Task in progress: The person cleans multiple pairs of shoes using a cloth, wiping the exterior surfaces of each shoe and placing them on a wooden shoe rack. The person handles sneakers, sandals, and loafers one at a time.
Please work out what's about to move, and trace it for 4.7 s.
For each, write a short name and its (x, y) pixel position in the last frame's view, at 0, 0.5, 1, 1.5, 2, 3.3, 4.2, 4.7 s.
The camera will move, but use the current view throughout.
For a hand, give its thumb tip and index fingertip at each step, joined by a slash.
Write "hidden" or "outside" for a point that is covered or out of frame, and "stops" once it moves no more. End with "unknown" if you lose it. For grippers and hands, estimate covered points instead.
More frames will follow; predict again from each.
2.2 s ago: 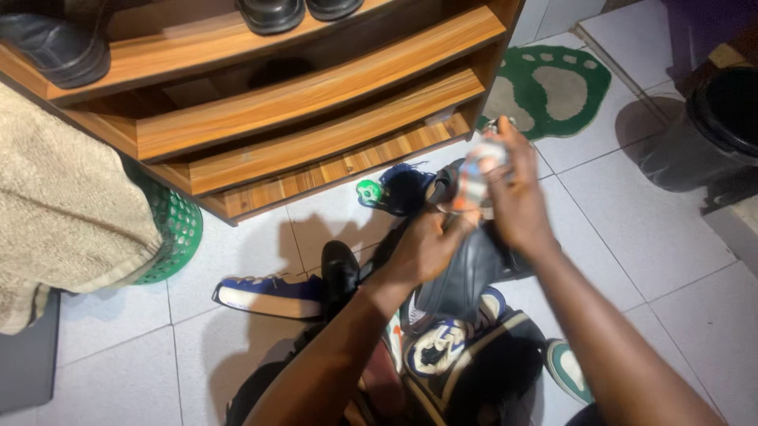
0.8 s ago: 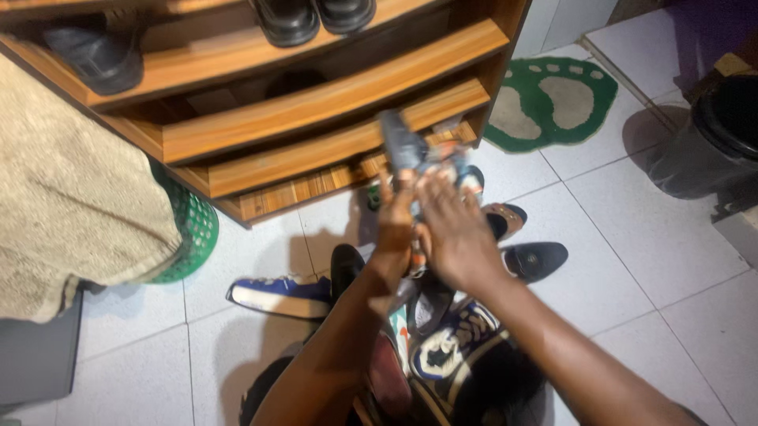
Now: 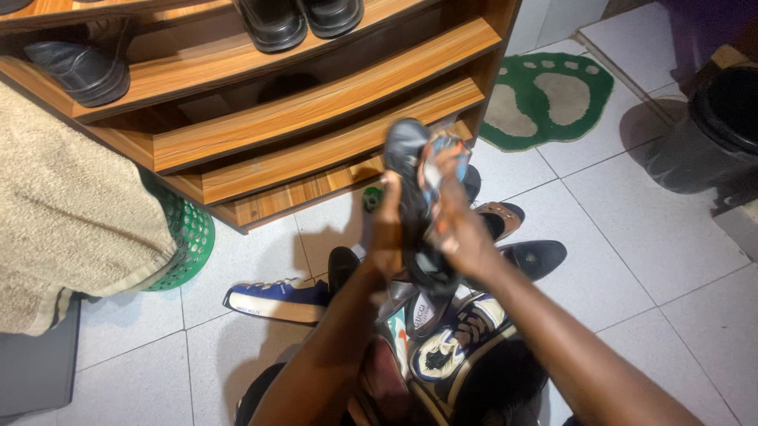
black leather sneaker: (417, 207) (454, 247) (453, 246) (456, 243) (398, 202) (389, 185) (448, 247) (454, 266)
plaid cleaning cloth: (443, 166) (488, 152) (486, 157) (519, 150) (420, 211) (446, 239) (488, 157) (468, 151)
left hand: (387, 176)/(424, 178) (445, 218)/(446, 209) (447, 212)/(437, 187) (446, 215)/(444, 202) (369, 183)/(393, 184) (391, 184)/(359, 161) (427, 201)/(460, 220) (457, 237)/(464, 220)
right hand: (420, 226)/(443, 164) (489, 151)/(475, 150) (479, 167)/(481, 139) (494, 163)/(487, 164) (416, 241)/(402, 232) (416, 253)/(420, 240) (491, 157)/(475, 157) (485, 157)/(466, 170)

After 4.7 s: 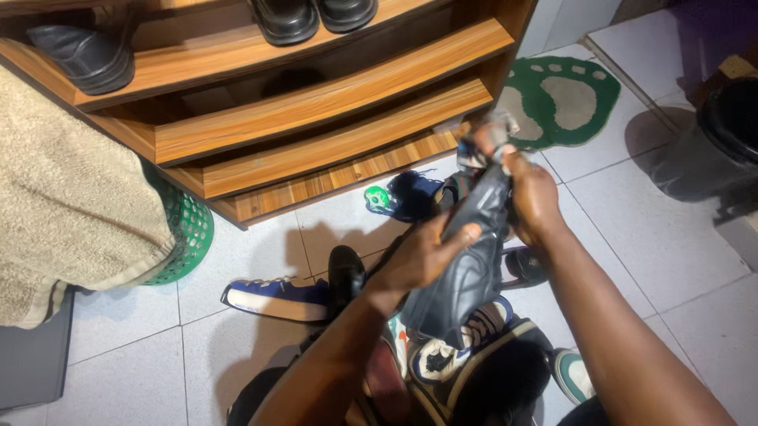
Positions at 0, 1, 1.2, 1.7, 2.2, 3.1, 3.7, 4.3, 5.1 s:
black leather sneaker: (464, 260) (365, 177) (384, 161) (375, 187) (367, 181) (200, 62) (185, 29) (163, 32) (160, 39)
plaid cleaning cloth: (488, 142) (443, 206) (406, 207) (441, 316) (394, 339) (394, 339) hidden hidden hidden
left hand: (469, 231)/(475, 214) (327, 165)/(316, 164) (394, 173)/(365, 159) (320, 159)/(373, 148) (310, 161)/(360, 145) (175, 105)/(143, 43) (196, 93)/(155, 66) (179, 101)/(162, 81) (158, 105)/(104, 69)
right hand: (499, 150)/(478, 163) (424, 230)/(448, 201) (418, 210)/(419, 175) (435, 309)/(422, 284) (408, 265)/(425, 209) (213, 127)/(226, 60) (173, 65)/(203, 15) (154, 58)/(191, 31) (150, 63)/(198, 30)

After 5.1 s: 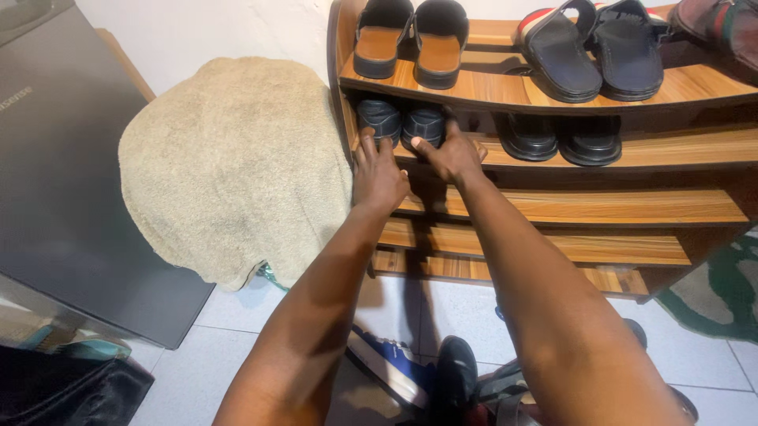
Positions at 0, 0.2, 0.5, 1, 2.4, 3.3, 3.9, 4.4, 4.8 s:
plaid cleaning cloth: hidden hidden hidden hidden outside outside (718, 413) outside outside
maroon sandal with brown cross straps: hidden hidden hidden hidden outside (683, 391) (698, 376) (728, 396) (691, 370)
left hand: (406, 174)/(387, 139) (409, 181)/(383, 139) (445, 217)/(413, 165) (584, 367)/(574, 331) outside/(554, 414) (640, 336)/(676, 343) (572, 314)/(660, 340) (629, 348)/(678, 356) (639, 358)/(637, 317)
right hand: (414, 143)/(451, 127) (418, 171)/(452, 117) (471, 271)/(490, 208) (563, 397)/(579, 346) outside/(590, 418) (628, 387)/(638, 354) (613, 396)/(607, 365) (656, 392)/(670, 349) (667, 376)/(673, 358)

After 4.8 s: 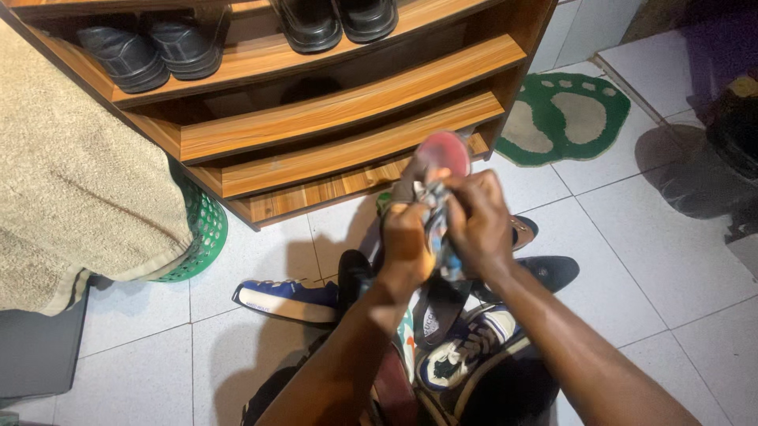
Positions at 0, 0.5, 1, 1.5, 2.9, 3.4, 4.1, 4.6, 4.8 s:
plaid cleaning cloth: (436, 225) (474, 186) (466, 167) (426, 203) hidden (496, 189) (464, 148) (387, 258) (421, 240)
maroon sandal with brown cross straps: (436, 183) (437, 225) (410, 231) (409, 220) (434, 207) (453, 212) (460, 217) (399, 182) (399, 169)
left hand: (428, 196)/(424, 162) (468, 212)/(479, 201) (472, 250)/(461, 231) (464, 254)/(447, 243) (479, 205)/(470, 214) (441, 190)/(464, 199) (440, 196)/(470, 200) (372, 172)/(398, 175) (377, 176)/(397, 210)
right hand: (453, 200)/(451, 184) (494, 167)/(483, 151) (486, 173)/(477, 158) (424, 223)/(422, 212) (443, 229)/(464, 190) (483, 194)/(494, 153) (441, 203)/(448, 205) (407, 270)/(404, 237) (425, 235)/(431, 207)

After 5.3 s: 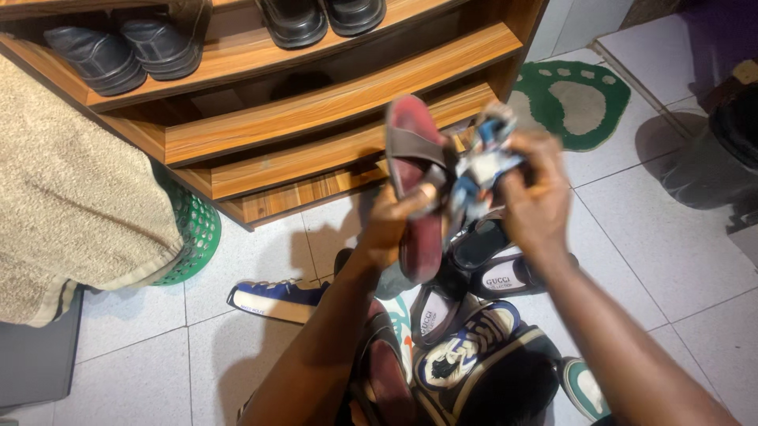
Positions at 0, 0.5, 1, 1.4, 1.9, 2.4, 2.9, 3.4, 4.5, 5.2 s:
plaid cleaning cloth: (483, 166) (494, 145) (485, 188) (521, 178) (544, 176) (505, 172) (488, 176) (467, 199) (483, 201) (528, 156)
maroon sandal with brown cross straps: (417, 187) (454, 239) (466, 217) (482, 230) (486, 239) (460, 233) (451, 227) (438, 212) (461, 249) (472, 236)
left hand: (432, 190)/(427, 165) (479, 252)/(469, 200) (475, 235)/(474, 184) (482, 257)/(500, 200) (492, 260)/(494, 209) (454, 212)/(468, 200) (431, 202)/(441, 195) (405, 191)/(414, 175) (466, 228)/(461, 206) (478, 198)/(463, 181)
right hand: (502, 173)/(498, 150) (504, 180)/(482, 167) (498, 177)/(499, 170) (530, 153)/(518, 162) (544, 138)/(526, 157) (482, 197)/(504, 129) (501, 173)/(504, 144) (473, 170)/(479, 158) (500, 201)/(483, 185) (540, 148)/(554, 123)

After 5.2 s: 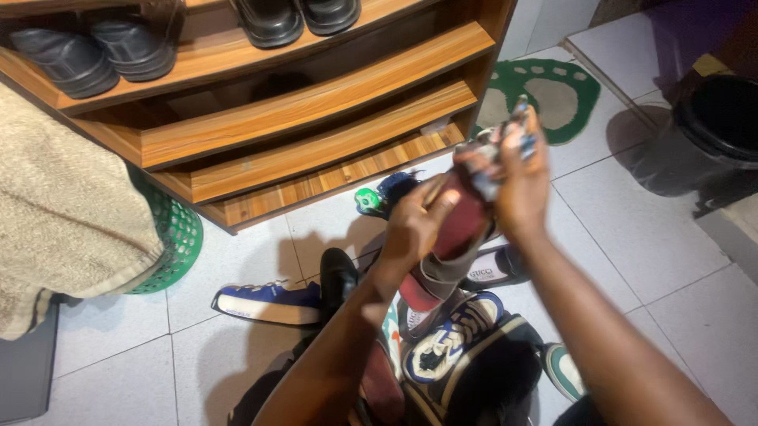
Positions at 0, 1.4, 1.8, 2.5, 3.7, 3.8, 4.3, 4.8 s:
plaid cleaning cloth: (503, 151) (491, 144) (425, 175) (508, 159) (431, 259) (443, 241) (491, 178) (573, 1)
maroon sandal with brown cross straps: (452, 231) (449, 238) (419, 220) (449, 228) (364, 180) (377, 181) (435, 100) outside
left hand: (457, 194)/(442, 177) (441, 236)/(455, 205) (432, 226)/(427, 179) (444, 240)/(446, 193) (333, 157)/(350, 147) (342, 157)/(369, 145) (396, 82)/(418, 85) outside
right hand: (513, 143)/(526, 119) (513, 167)/(491, 130) (438, 190)/(428, 176) (490, 154)/(487, 133) (426, 232)/(425, 244) (433, 230)/(450, 208) (483, 179)/(475, 132) (555, 9)/outside

